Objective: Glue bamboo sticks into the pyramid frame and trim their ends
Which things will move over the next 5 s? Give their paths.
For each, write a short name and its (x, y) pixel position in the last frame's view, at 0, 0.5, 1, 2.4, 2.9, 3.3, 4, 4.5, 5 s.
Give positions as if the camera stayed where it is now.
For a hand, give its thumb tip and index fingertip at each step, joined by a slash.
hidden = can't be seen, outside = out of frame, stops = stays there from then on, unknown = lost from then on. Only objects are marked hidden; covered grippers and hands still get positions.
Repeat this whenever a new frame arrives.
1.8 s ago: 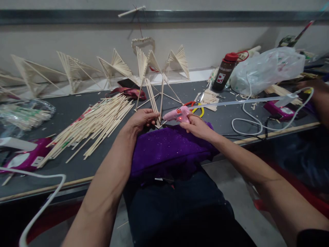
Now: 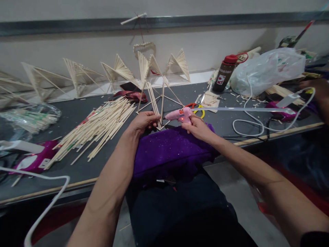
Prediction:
pink hot glue gun: (181, 115) (181, 115) (183, 113) (208, 101) stops
right hand: (183, 125)/(185, 126) (182, 126)/(183, 126) (184, 123)/(186, 123) (167, 122)/(166, 123) (162, 124)/(163, 124) (164, 124)/(164, 123) (167, 118)/(166, 120) (168, 118)/(167, 121) (185, 120)/(185, 119)

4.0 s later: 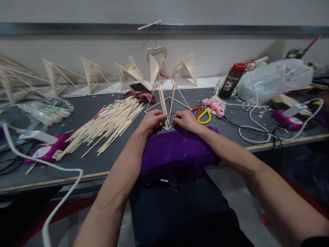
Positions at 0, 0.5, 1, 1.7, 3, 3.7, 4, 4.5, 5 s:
bamboo pyramid frame: (167, 106) (166, 107) (168, 106) (165, 110) stops
left hand: (169, 115)/(166, 118) (170, 116)/(166, 118) (168, 115)/(165, 115) (158, 115)/(155, 116) (154, 112)/(152, 110) (153, 113)/(155, 112) (153, 112)/(156, 112) (154, 115)/(156, 114) (155, 125)/(156, 121)
right hand: (175, 119)/(173, 121) (175, 119)/(174, 122) (192, 122)/(191, 121) (186, 112)/(185, 108) (175, 87)/(174, 91) (158, 88)/(159, 91) (158, 88)/(160, 91) (159, 87)/(160, 90) (167, 77)/(166, 78)

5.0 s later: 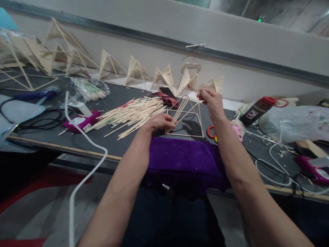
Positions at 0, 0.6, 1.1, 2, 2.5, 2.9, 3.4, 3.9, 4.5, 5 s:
left hand: (176, 128)/(177, 125) (172, 112)/(171, 112) (178, 124)/(178, 123) (119, 113)/(120, 109) (132, 129)/(134, 129) (119, 131)/(119, 133) (115, 130)/(114, 126) (139, 124)/(140, 126) (133, 121)/(131, 123) unknown
right hand: (202, 91)/(199, 91) (189, 127)/(188, 120) (180, 134)/(183, 140) (173, 153)/(175, 153) stops

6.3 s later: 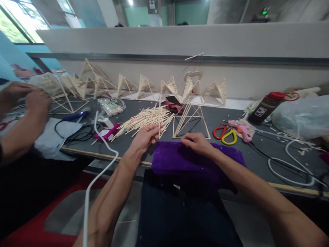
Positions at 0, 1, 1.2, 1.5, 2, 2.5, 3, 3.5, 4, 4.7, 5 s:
single bamboo stick: (159, 117) (195, 130) (195, 131) (199, 130) (199, 130) (192, 122) (193, 124) (196, 127) stops
left hand: (162, 130)/(163, 128) (199, 128)/(194, 131) (199, 129)/(196, 131) (202, 133)/(198, 135) (203, 134)/(199, 136) (197, 126)/(194, 127) (198, 127)/(194, 127) (200, 130)/(196, 130) (201, 133)/(197, 133) (202, 133)/(197, 132) (199, 128)/(194, 125)
right hand: (182, 140)/(182, 143) (196, 118)/(195, 124) (199, 115)/(199, 121) (212, 107)/(208, 112) (205, 111)/(203, 116) (200, 113)/(201, 118) (197, 113)/(200, 118) (210, 110)/(208, 111) (262, 113)/(260, 118) outside (238, 129)/(232, 121)

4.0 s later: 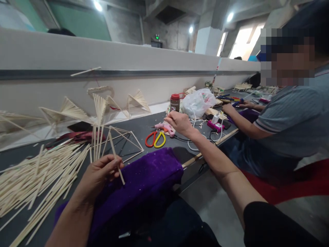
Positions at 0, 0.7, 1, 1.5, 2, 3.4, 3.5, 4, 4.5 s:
single bamboo stick: (117, 158) (119, 156) (114, 161) (96, 153) (92, 135) (107, 149) (107, 149) (106, 150) (102, 126)
left hand: (123, 161)/(121, 162) (125, 159)/(122, 160) (114, 159)/(111, 157) (80, 155)/(87, 158) (78, 158)/(87, 165) (100, 167)/(102, 165) (100, 168)/(103, 165) (103, 170)/(105, 166) (76, 164)/(75, 162)
right hand: (166, 118)/(168, 121) (207, 85)/(206, 86) (152, 140)/(144, 135) (113, 148)/(104, 150) (96, 108)/(103, 114) (111, 124)/(114, 126) (111, 125)/(114, 127) (110, 126)/(113, 128) (110, 108)/(115, 111)

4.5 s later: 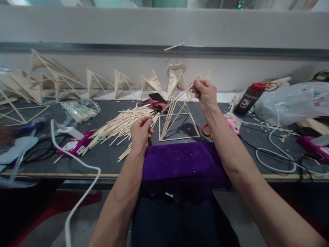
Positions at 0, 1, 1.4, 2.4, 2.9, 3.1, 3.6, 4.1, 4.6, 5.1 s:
single bamboo stick: (180, 96) (174, 117) (173, 116) (173, 119) stops
left hand: (157, 121)/(155, 119) (174, 129)/(175, 130) (173, 127)/(172, 127) (168, 134)/(169, 132) (170, 135)/(170, 133) (170, 135)/(170, 134) (170, 136)/(170, 134) (170, 137)/(171, 134) stops
right hand: (192, 80)/(194, 84) (177, 90)/(176, 92) (178, 92)/(178, 91) (180, 99)/(181, 101) (180, 100)/(181, 101) (180, 100)/(181, 101) (180, 100)/(179, 101) stops

